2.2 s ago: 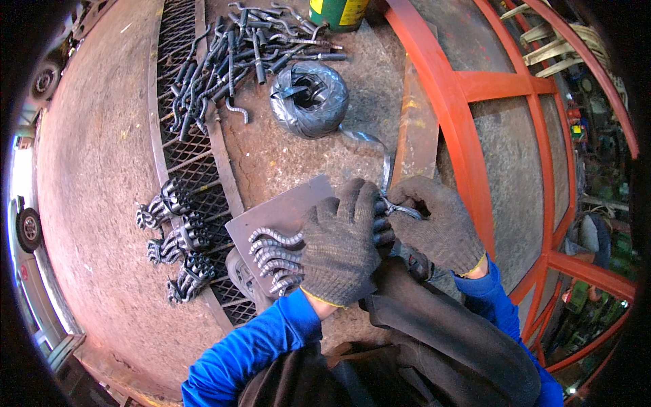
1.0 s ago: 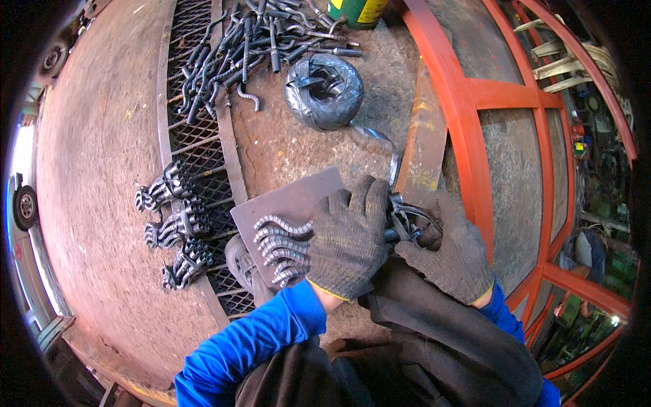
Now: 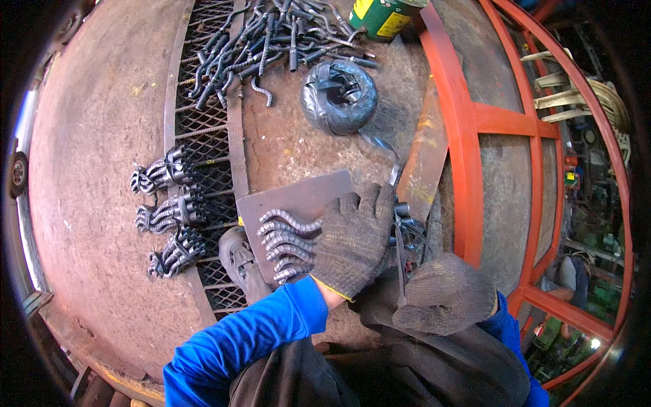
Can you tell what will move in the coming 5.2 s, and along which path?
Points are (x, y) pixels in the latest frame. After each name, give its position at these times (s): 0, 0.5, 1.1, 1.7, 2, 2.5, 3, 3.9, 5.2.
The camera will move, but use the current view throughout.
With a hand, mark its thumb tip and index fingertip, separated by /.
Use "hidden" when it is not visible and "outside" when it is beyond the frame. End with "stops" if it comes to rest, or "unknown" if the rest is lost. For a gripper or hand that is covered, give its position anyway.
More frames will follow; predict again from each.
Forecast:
gray plastic twine strand: (401, 254) (411, 259) (402, 265) (415, 264) (408, 268) (398, 278) (387, 270) (398, 234) (394, 235)
left hand: (387, 235)/(382, 191) (400, 251)/(383, 192) (404, 252)/(383, 190) (390, 243)/(380, 190) (379, 228)/(382, 193) (379, 232)/(376, 188) (380, 230)/(371, 187) (385, 233)/(390, 185) (380, 230)/(385, 197)
right hand: (400, 325)/(405, 312) (428, 270)/(429, 267) (415, 326)/(411, 312) (438, 326)/(441, 311) (431, 340)/(428, 332) (421, 349)/(409, 341) (415, 292)/(418, 280) (410, 226)/(402, 218) (399, 208)/(391, 214)

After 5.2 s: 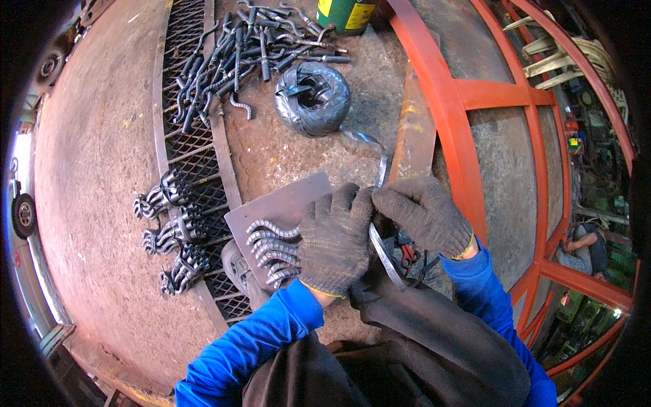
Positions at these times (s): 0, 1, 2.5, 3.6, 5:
bundle of bent metal rods: (313, 242) (310, 222) (318, 208) (302, 214) (324, 199)
gray plastic twine strand: (377, 229) (390, 226) (324, 228) (375, 222) (388, 193)
left hand: (367, 225)/(367, 192) (372, 226)/(353, 177) (348, 235)/(342, 192) (355, 216)/(341, 173) (380, 210)/(353, 164)
right hand: (377, 202)/(374, 208) (392, 265)/(410, 226) (336, 242)/(336, 227) (395, 247)/(385, 242) (427, 220)/(422, 209)

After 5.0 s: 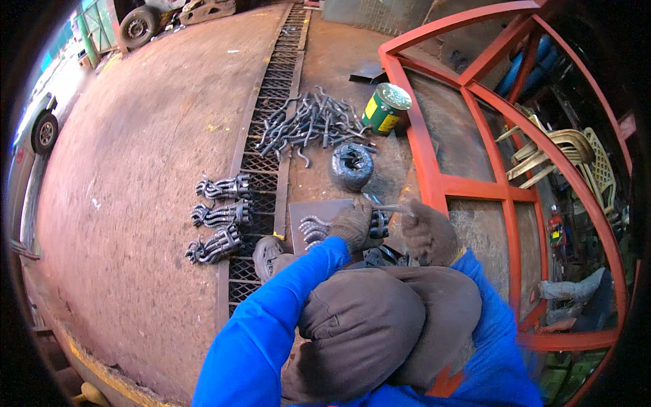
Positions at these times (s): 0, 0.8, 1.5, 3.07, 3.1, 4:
gray plastic twine strand: (389, 209) (392, 230) (391, 230) (393, 236) (392, 236) (372, 255)
left hand: (379, 241)/(367, 209) (378, 236)/(364, 206) (373, 238)/(362, 204) (368, 236)/(362, 201) (368, 237)/(363, 201) (359, 230)/(361, 198)
right hand: (408, 225)/(406, 222) (402, 251)/(406, 245) (401, 264)/(405, 257) (407, 267)/(406, 263) (405, 269)/(403, 265) (369, 224)/(363, 244)

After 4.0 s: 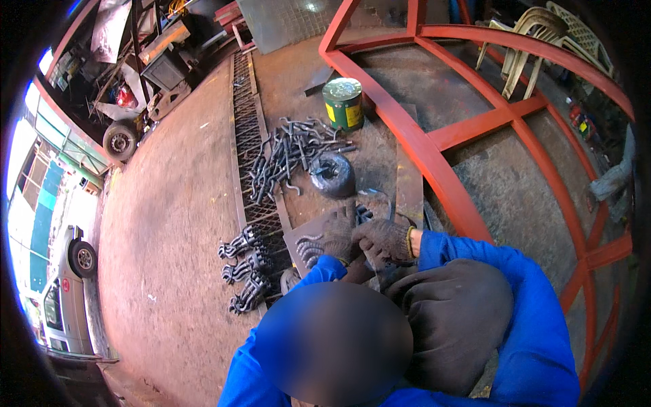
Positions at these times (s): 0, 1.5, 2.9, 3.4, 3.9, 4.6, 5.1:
bundle of bent metal rods: (333, 236) (318, 221) (319, 228) (321, 231) (311, 226) (320, 228) (321, 225)
gray plastic twine strand: (370, 252) (359, 210) (361, 232) (363, 237) (366, 248) (371, 233) (369, 253)
left hand: (361, 231)/(348, 202) (359, 206)/(336, 191) (367, 209)/(337, 190) (363, 207)/(338, 195) (350, 207)/(328, 190) (361, 234)/(343, 198) (360, 224)/(346, 202)
right hand: (353, 225)/(356, 246) (363, 252)/(361, 247) (354, 289)/(351, 271) (362, 275)/(357, 264) (361, 308)/(353, 284) (379, 289)/(377, 268) (367, 303)/(365, 296)

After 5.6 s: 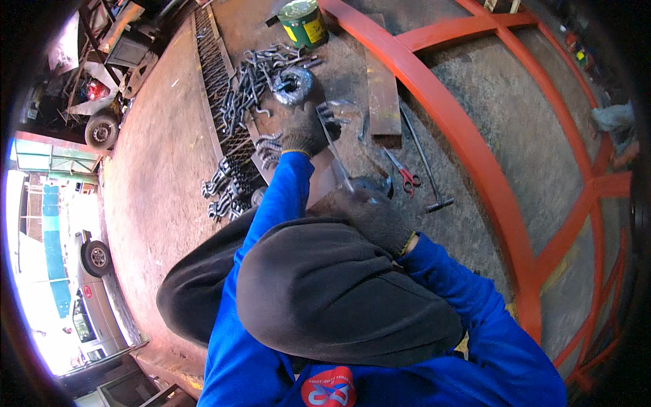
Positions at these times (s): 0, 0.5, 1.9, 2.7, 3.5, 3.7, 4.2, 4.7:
bundle of bent metal rods: (295, 137) (300, 138) (301, 143) (297, 141) (299, 143) (302, 140) (304, 143) (310, 137)
gray plastic twine strand: (334, 151) (351, 160) (357, 111) (362, 120) (344, 111) (337, 111) (330, 112) (276, 101)
left hand: (334, 130)/(317, 109) (341, 144)/(322, 111) (345, 141)/(347, 122) (338, 126)/(340, 117) (323, 105)/(327, 109) (326, 102)/(332, 105) (316, 99)/(321, 101) (322, 94)/(324, 94)
right hand: (342, 216)/(338, 198) (364, 202)/(361, 200) (350, 149)/(335, 138) (344, 160)/(347, 162) (348, 135)/(346, 133) (342, 110)/(344, 109) (324, 102)/(327, 102) (271, 71)/(285, 86)

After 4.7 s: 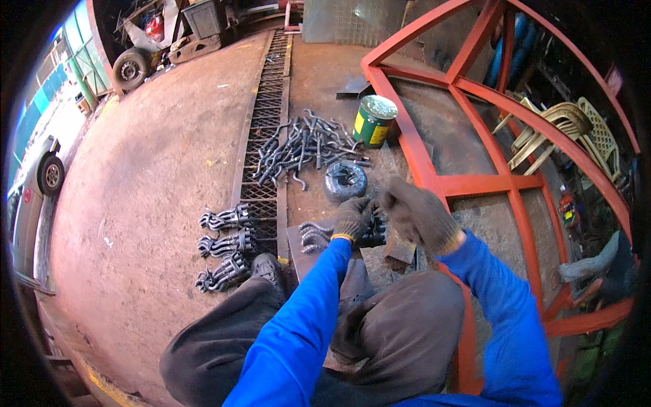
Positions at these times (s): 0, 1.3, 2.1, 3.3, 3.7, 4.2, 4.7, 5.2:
gray plastic twine strand: (374, 212) (390, 215) (379, 268) (360, 228) (371, 209) (383, 206) (381, 225) (383, 238)
left hand: (374, 203)/(372, 202) (365, 251)/(366, 212) (369, 242)/(367, 216) (375, 252)/(359, 222) (380, 237)/(367, 220) (383, 239)/(362, 215) (371, 241)/(364, 214) (363, 238)/(356, 217)
right hand: (389, 187)/(386, 203) (398, 207)/(395, 197) (388, 325)/(387, 314) (355, 219)/(358, 213) (368, 210)/(365, 196) (387, 208)/(388, 198) (384, 257)/(387, 255) (367, 275)/(371, 267)

